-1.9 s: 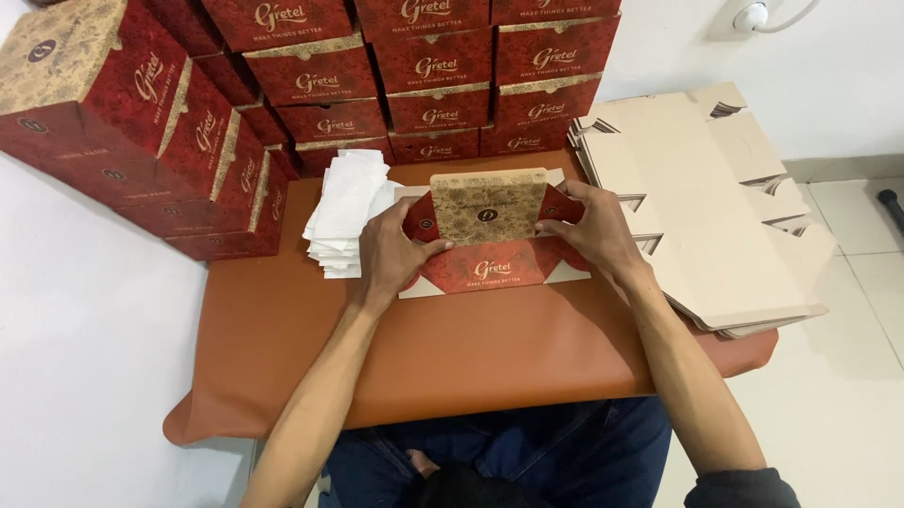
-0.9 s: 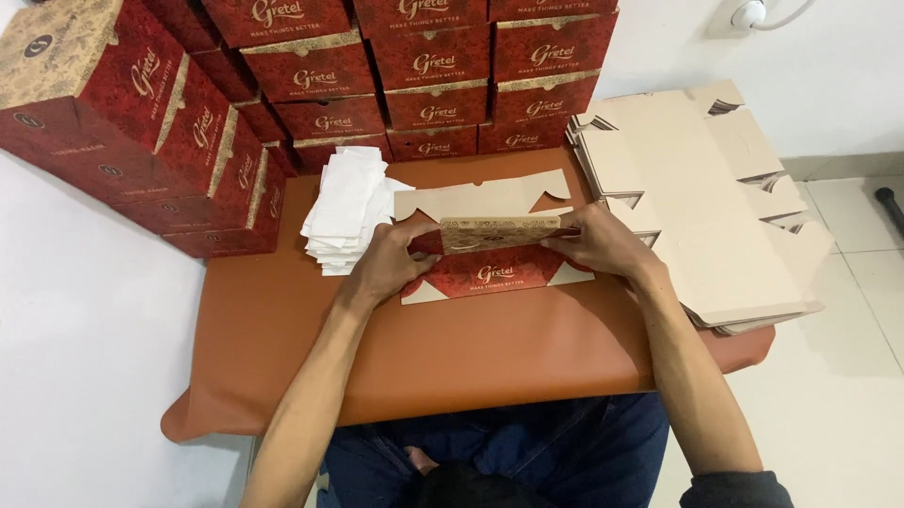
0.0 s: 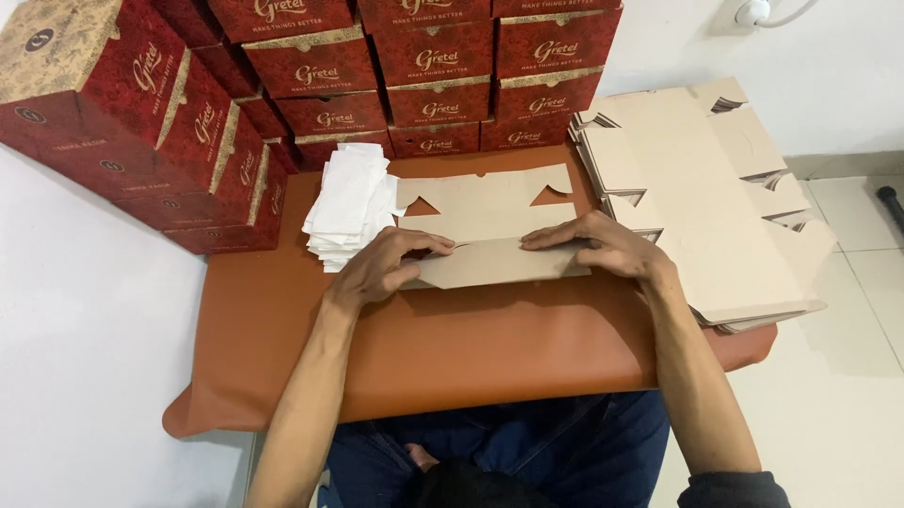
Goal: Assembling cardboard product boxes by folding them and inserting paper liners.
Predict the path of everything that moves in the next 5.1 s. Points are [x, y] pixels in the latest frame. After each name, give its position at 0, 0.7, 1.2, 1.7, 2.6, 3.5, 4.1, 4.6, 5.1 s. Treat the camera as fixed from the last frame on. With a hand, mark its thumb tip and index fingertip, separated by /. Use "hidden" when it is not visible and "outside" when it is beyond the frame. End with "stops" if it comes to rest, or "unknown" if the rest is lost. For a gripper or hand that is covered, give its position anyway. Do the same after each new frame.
red and tan foldable cardboard Gretel box: [490, 237] [490, 247] [488, 246] [492, 246] [491, 271] [489, 288] [489, 259] [492, 249] [497, 245]
left hand: [412, 272]/[448, 256] [445, 287]/[469, 252] [467, 283]/[473, 253] [478, 286]/[494, 250] [466, 304]/[468, 278] [475, 315]/[471, 263] [441, 275]/[487, 232] [463, 252]/[494, 221] [464, 239]/[488, 194]
right hand: [574, 263]/[523, 250] [529, 279]/[521, 269] [520, 272]/[525, 258] [509, 229]/[496, 209] [525, 273]/[526, 264] [532, 270]/[530, 245] [538, 316]/[545, 292] [537, 307]/[548, 290] [548, 304]/[566, 277]

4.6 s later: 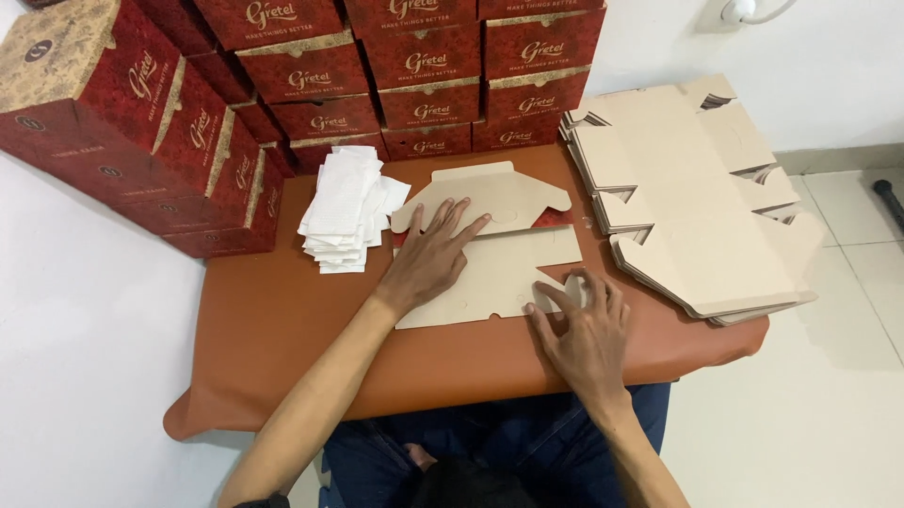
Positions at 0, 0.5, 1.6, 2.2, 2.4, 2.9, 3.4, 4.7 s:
left hand: [454, 250]/[485, 219] [455, 237]/[477, 192] [466, 319]/[470, 277] [447, 310]/[442, 281] [408, 317]/[383, 294] [483, 341]/[455, 292] [497, 351]/[478, 303] [460, 342]/[464, 287]
right hand: [527, 304]/[538, 287] [539, 301]/[556, 274] [486, 327]/[513, 262] [514, 302]/[504, 280] [516, 299]/[508, 287] [513, 307]/[514, 285] [513, 308]/[513, 286] [517, 327]/[523, 275]

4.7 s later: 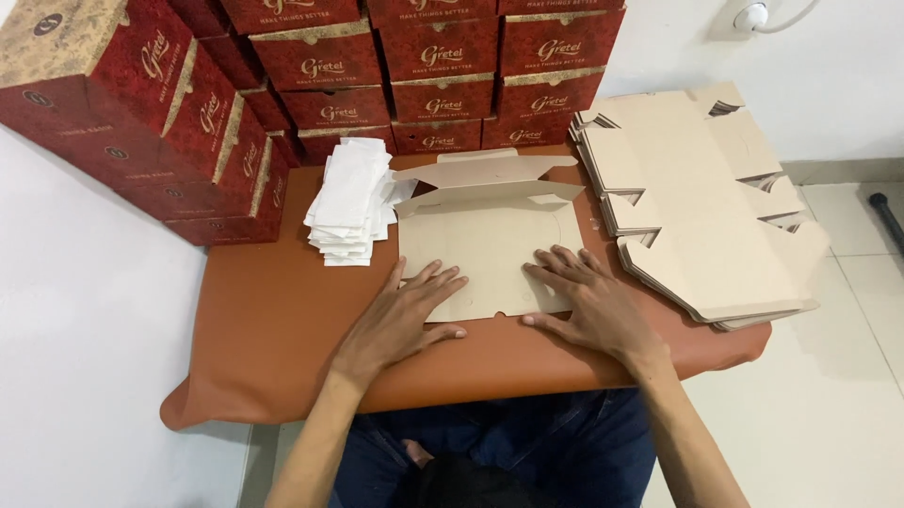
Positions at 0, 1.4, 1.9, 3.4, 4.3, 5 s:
red and tan foldable cardboard Gretel box: [490, 240] [486, 232] [486, 233] [488, 261] [491, 267] [489, 274]
left hand: [462, 336]/[467, 281] [480, 279]/[487, 234] [473, 288]/[487, 248] [468, 354]/[484, 335] [442, 259]/[423, 241] [442, 291]/[427, 255]
right hand: [519, 322]/[526, 270] [495, 269]/[490, 231] [495, 275]/[489, 234] [551, 245]/[548, 216] [533, 265]/[537, 214] [561, 303]/[549, 215]

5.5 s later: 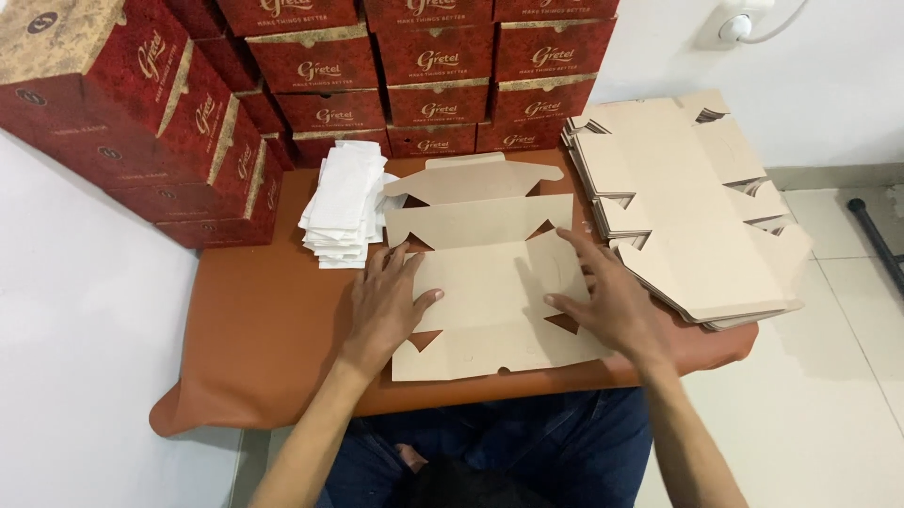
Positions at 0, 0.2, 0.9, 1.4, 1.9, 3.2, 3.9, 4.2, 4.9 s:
red and tan foldable cardboard Gretel box: [486, 279] [486, 279] [480, 278] [476, 278] [477, 274] [481, 273] [504, 255] [527, 238] [511, 233]
left hand: [437, 292]/[421, 258] [438, 293]/[421, 260] [428, 281]/[420, 262] [409, 269]/[399, 238] [460, 324]/[462, 290] [425, 318]/[416, 265] [421, 241]/[443, 225] [466, 192]/[485, 190] [410, 322]/[439, 308]
right hand: [554, 303]/[558, 229] [510, 294]/[534, 224] [475, 316]/[491, 267] [474, 316]/[489, 268] [490, 304]/[488, 269] [574, 210]/[575, 181] [619, 257]/[609, 242] [624, 292]/[634, 262] [524, 264]/[517, 264]

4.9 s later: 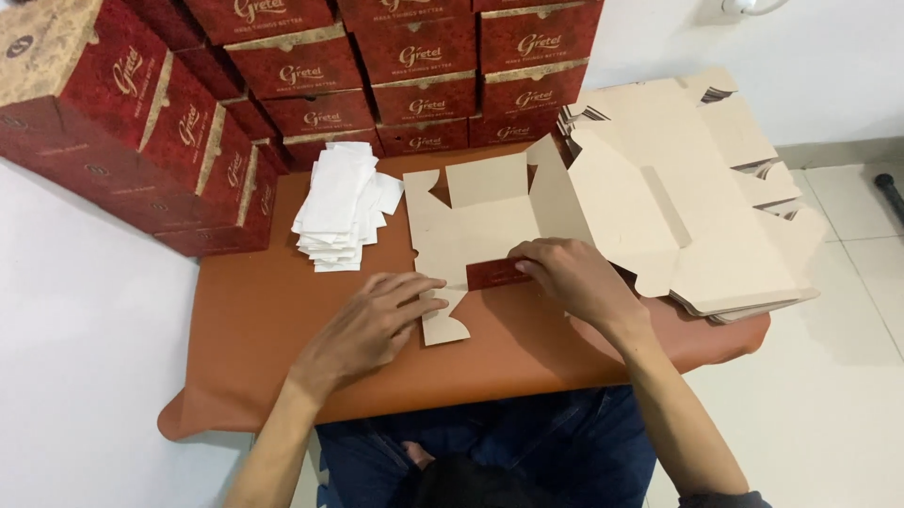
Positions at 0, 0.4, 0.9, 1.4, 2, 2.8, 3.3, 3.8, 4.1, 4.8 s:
left hand: [409, 324]/[437, 310] [398, 324]/[440, 315] [457, 279]/[461, 268] [480, 269]/[488, 253] [486, 279]/[489, 267] [488, 281]/[499, 249] stops
right hand: [522, 262]/[516, 262] [514, 259]/[507, 260] [515, 262]/[509, 263] [515, 265]/[508, 267] [533, 263]/[511, 246] [552, 260]/[551, 247] [529, 266]/[527, 261] [527, 269]/[523, 261] [524, 276]/[521, 265] [516, 287]/[529, 272]

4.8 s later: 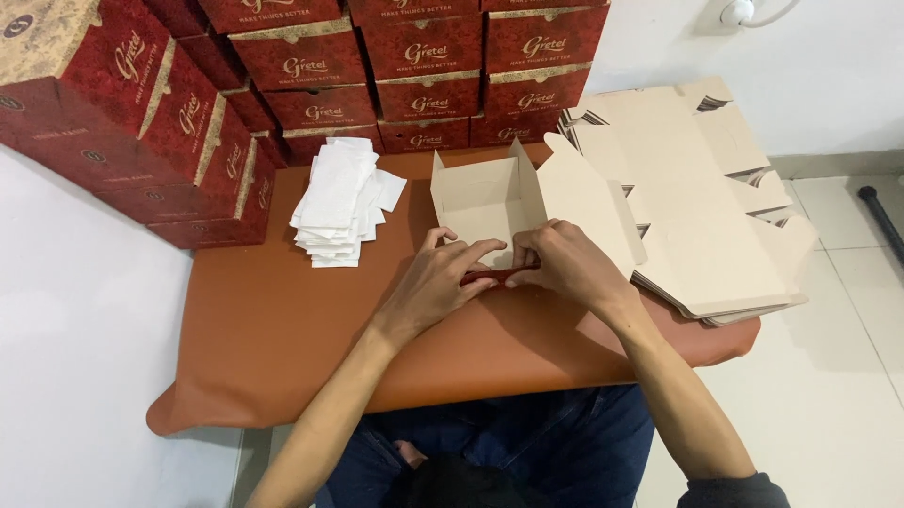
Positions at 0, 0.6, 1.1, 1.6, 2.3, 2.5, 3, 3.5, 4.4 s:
red and tan foldable cardboard Gretel box: [499, 222] [496, 222] [497, 220] [489, 234] [478, 277] [477, 278] [474, 252] [480, 224] [482, 212]
left hand: [488, 282]/[501, 247] [491, 280]/[485, 277] [485, 279]/[486, 269] [477, 299]/[474, 268] [438, 261]/[447, 239] [446, 251]/[450, 241] [430, 256]/[452, 241] [463, 260]/[463, 242] [479, 245]/[468, 254]
right hand: [514, 287]/[527, 273] [516, 271]/[512, 267] [508, 265]/[510, 258] [499, 295]/[510, 294] [544, 285]/[532, 276] [543, 287]/[539, 278] [519, 306]/[519, 299] [559, 266]/[535, 256] [529, 246]/[540, 239]

